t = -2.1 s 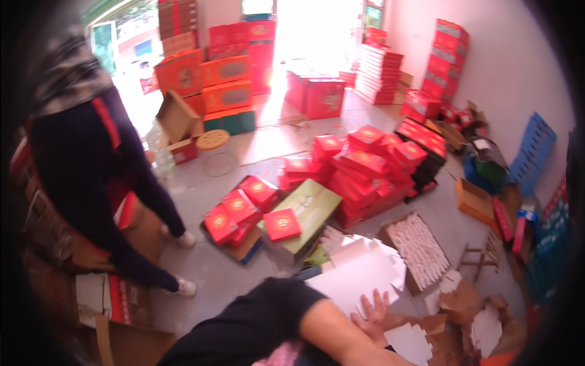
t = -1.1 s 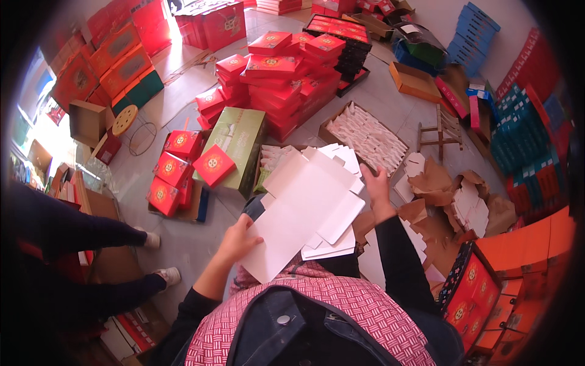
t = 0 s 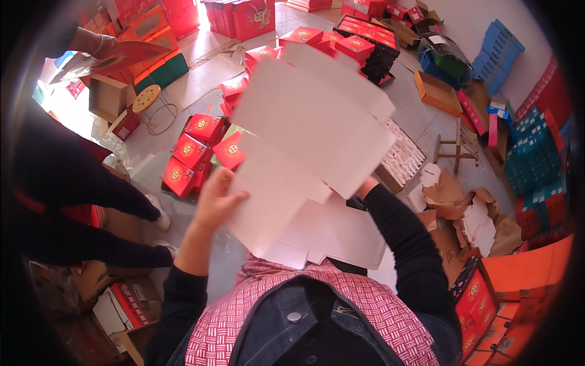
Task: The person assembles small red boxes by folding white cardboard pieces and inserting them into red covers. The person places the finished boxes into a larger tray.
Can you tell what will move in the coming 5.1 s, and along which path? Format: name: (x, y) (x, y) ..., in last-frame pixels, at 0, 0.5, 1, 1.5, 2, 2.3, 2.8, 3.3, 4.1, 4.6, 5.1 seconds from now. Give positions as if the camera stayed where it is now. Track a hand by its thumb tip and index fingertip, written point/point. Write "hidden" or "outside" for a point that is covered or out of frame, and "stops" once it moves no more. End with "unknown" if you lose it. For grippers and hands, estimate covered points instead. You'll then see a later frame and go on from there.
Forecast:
red and white cardboard box blank, folded into a small box: (302, 142) (310, 198) (310, 187) (301, 183) (326, 210) (325, 211) (320, 218) (328, 205) (364, 165) (344, 186) (319, 242)
left hand: (245, 192)/(236, 181) (282, 218)/(283, 198) (294, 207)/(298, 198) (295, 214)/(296, 203) (288, 240)/(290, 233) (294, 244)/(295, 223) (295, 244)/(296, 220) (253, 242)/(295, 219) (284, 267)/(298, 218) (299, 204)/(298, 176) (304, 235)/(307, 222)
right hand: (327, 185)/(324, 183) (319, 259)/(311, 239) (333, 218)/(339, 196) (328, 217)/(327, 205) (379, 341)/(357, 345) (357, 177)/(363, 162) (350, 194)/(353, 181) (372, 172)/(374, 169) (422, 125)/(422, 120) (378, 149)/(377, 145) (335, 216)/(332, 215)

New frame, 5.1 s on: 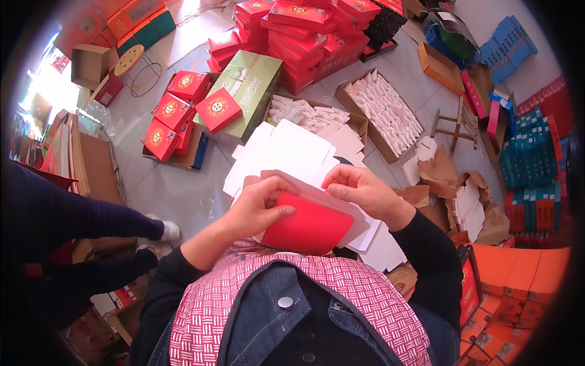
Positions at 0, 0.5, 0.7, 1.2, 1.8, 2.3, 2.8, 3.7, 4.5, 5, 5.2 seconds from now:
red and white cardboard box blank, folded into a small box: (309, 218) (305, 218) (306, 221) (301, 225) (296, 224) (297, 225) (294, 223) (285, 218) (287, 217) (279, 176) (292, 199)
left hand: (292, 208)/(295, 194) (290, 212)/(292, 198) (292, 210)/(294, 195) (287, 213)/(292, 211) (286, 208)/(292, 207) (285, 209)/(291, 207) (282, 209)/(288, 204) (273, 194)/(281, 197) (281, 199)/(286, 202) (270, 168)/(246, 131) (276, 178)/(272, 153)
right hand: (330, 189)/(325, 187) (313, 180)/(304, 190) (308, 191)/(297, 191) (311, 206)/(297, 191) (310, 206)/(297, 191) (313, 207)/(298, 191) (312, 201)/(296, 187) (313, 203)/(296, 188) (319, 222)/(297, 205) (316, 188)/(319, 154) (324, 172)/(321, 154)

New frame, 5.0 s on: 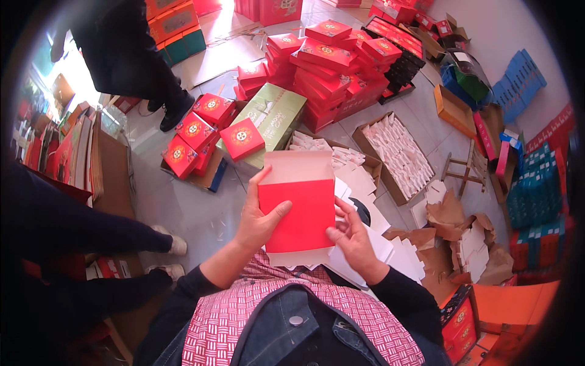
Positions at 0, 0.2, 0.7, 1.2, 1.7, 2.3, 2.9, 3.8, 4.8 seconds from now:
red and white cardboard box blank, folded into a small box: (298, 212) (307, 234) (310, 242) (311, 245) (309, 247) (308, 242) (300, 242) (302, 246) (298, 257)
left hand: (291, 204)/(272, 167) (295, 213)/(292, 190) (290, 212)/(299, 208) (294, 222)/(290, 201) (296, 226)/(297, 207) (285, 214)/(289, 208) (289, 222)/(287, 212) (300, 230)/(298, 220) (318, 234)/(317, 230)
right hand: (331, 226)/(336, 196) (339, 212)/(338, 195) (358, 200)/(346, 198) (320, 218)/(312, 204) (322, 223)/(313, 213) (341, 221)/(336, 208) (336, 224)/(333, 210) (335, 223)/(330, 213) (332, 228)/(324, 221)

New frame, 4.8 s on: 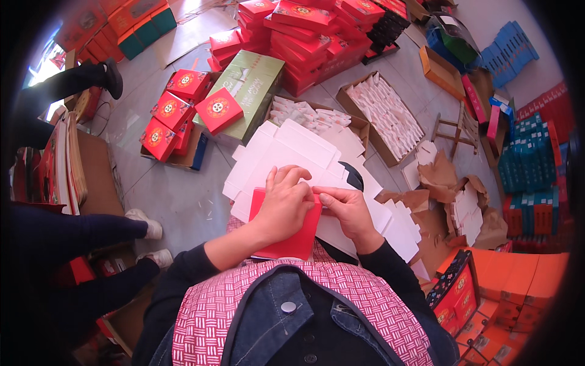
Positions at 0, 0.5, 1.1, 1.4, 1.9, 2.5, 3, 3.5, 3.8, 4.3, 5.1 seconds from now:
red and white cardboard box blank, folded into a small box: (288, 231) (286, 229) (278, 229) (276, 227) (273, 187) (239, 193) (218, 203) (235, 184) (266, 167) (283, 178) (295, 229)
single flat white cardboard blank: (349, 148) (349, 148) (349, 148) (349, 148) (349, 148) (342, 159) (349, 147) stops
bunch of white sachets: hidden hidden hidden hidden hidden hidden (311, 131) (325, 109) (326, 152) hidden hidden
left hand: (307, 204)/(306, 200) (292, 193)/(289, 182) (265, 203)/(263, 200) (267, 204)/(268, 196) (244, 172)/(249, 164) (212, 185)/(222, 178) (192, 199)/(203, 191) (205, 195)/(214, 183) (237, 180)/(248, 170) (267, 211)/(273, 187) (267, 208)/(276, 197)
right hand: (322, 196)/(313, 189) (314, 210)/(312, 191) (312, 216)/(313, 204) (311, 213)/(310, 205) (379, 159)/(386, 154) (354, 153)/(354, 151) (303, 139)/(304, 136) (333, 104)/(335, 109) (340, 142)/(348, 147) (314, 194)/(344, 159) (336, 200)/(333, 186)

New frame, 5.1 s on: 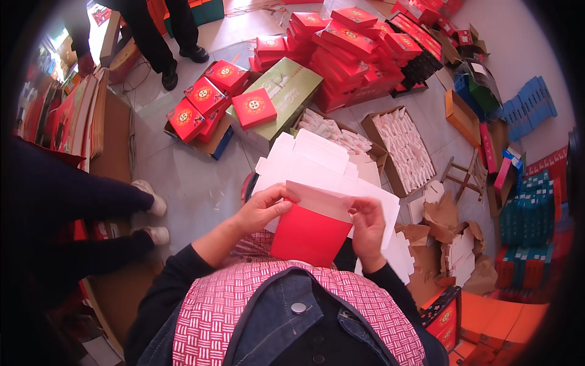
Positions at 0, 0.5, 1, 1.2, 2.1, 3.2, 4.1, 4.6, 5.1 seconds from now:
red and white cardboard box blank, folded into a small box: (311, 231) (308, 230) (304, 226) (303, 227) (304, 229) (313, 232) (305, 158) (236, 106) (263, 81)
left hand: (289, 206)/(298, 198) (292, 209)/(301, 201) (291, 213)/(294, 189) (292, 219)/(299, 204) (294, 219)/(301, 203) (297, 216)/(298, 210) (273, 174)/(274, 160) (234, 123)/(234, 125) (270, 95)/(269, 96)
right hand: (354, 210)/(352, 198) (319, 212)/(312, 201) (323, 211)/(306, 193) (321, 211)/(306, 194) (323, 213)/(310, 203) (337, 221)/(335, 216) (331, 199)/(327, 182) (340, 205)/(333, 192) (349, 204)/(340, 196)

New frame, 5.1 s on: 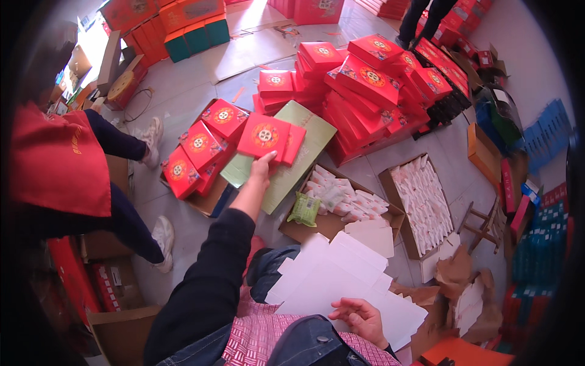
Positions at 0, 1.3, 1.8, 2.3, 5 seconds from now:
red and white cardboard box blank, folded into a small box: (264, 137) (283, 153) stops
stack of flat white cardboard blanks: (340, 284) (340, 284) (320, 285) (334, 290) (172, 153)
left hand: (274, 151)/(273, 151) (291, 200)/(302, 199) (261, 265)/(264, 242) (255, 271)/(263, 247) (151, 187)/(157, 168)

